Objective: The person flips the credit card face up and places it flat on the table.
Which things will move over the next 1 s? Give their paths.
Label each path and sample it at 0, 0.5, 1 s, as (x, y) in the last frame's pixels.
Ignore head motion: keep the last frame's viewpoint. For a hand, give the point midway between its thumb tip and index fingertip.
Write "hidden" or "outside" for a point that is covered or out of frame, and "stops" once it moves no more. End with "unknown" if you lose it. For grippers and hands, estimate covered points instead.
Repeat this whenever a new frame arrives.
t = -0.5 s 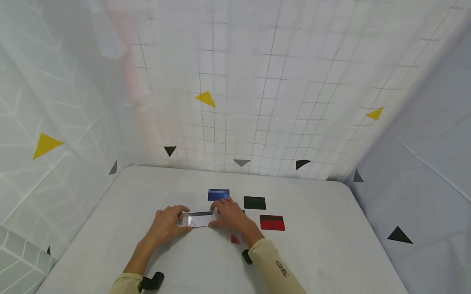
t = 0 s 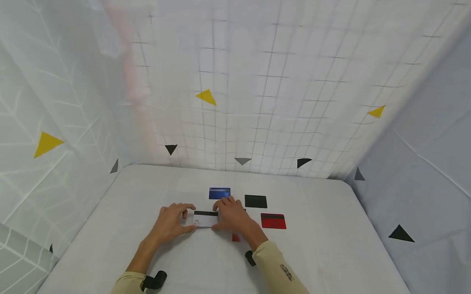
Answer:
pale pink credit card: (206, 219) (213, 217) (228, 222)
left hand: (201, 219) (208, 218) (222, 222)
right hand: (218, 220) (227, 218) (240, 223)

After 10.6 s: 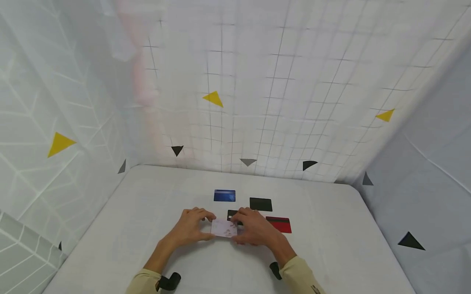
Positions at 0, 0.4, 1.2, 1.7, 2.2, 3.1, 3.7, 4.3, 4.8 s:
left hand: (220, 228) (218, 233) (216, 234) (217, 233) (227, 230) (255, 225) (272, 224) stops
right hand: (236, 232) (233, 236) (231, 237) (233, 236) (237, 232) (270, 224) (287, 224) (291, 225) (291, 225)

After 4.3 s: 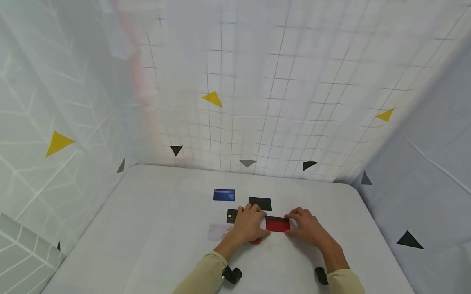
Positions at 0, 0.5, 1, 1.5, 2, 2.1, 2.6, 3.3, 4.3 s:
red VIP credit card: (277, 224) (278, 225) (278, 225) (277, 226) (273, 226) (272, 225) (262, 224) (251, 225) (250, 226)
left hand: (273, 224) (274, 224) (273, 224) (273, 224) (268, 224) (266, 224) (257, 223) (247, 223) (245, 224)
right hand: (290, 226) (290, 226) (290, 226) (289, 227) (284, 228) (282, 228) (273, 227) (262, 227) (260, 228)

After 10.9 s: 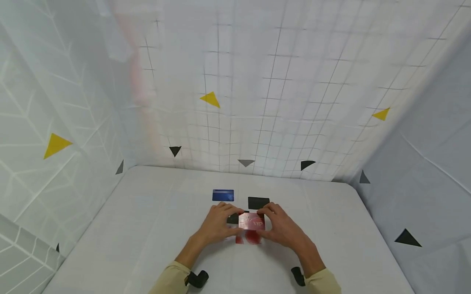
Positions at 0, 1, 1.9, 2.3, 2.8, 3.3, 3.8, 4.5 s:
red VIP credit card: (252, 221) (262, 218) stops
left hand: (249, 221) (260, 219) (260, 219) (260, 219) (260, 219) (256, 213) (239, 208) (228, 206)
right hand: (262, 224) (273, 221) stops

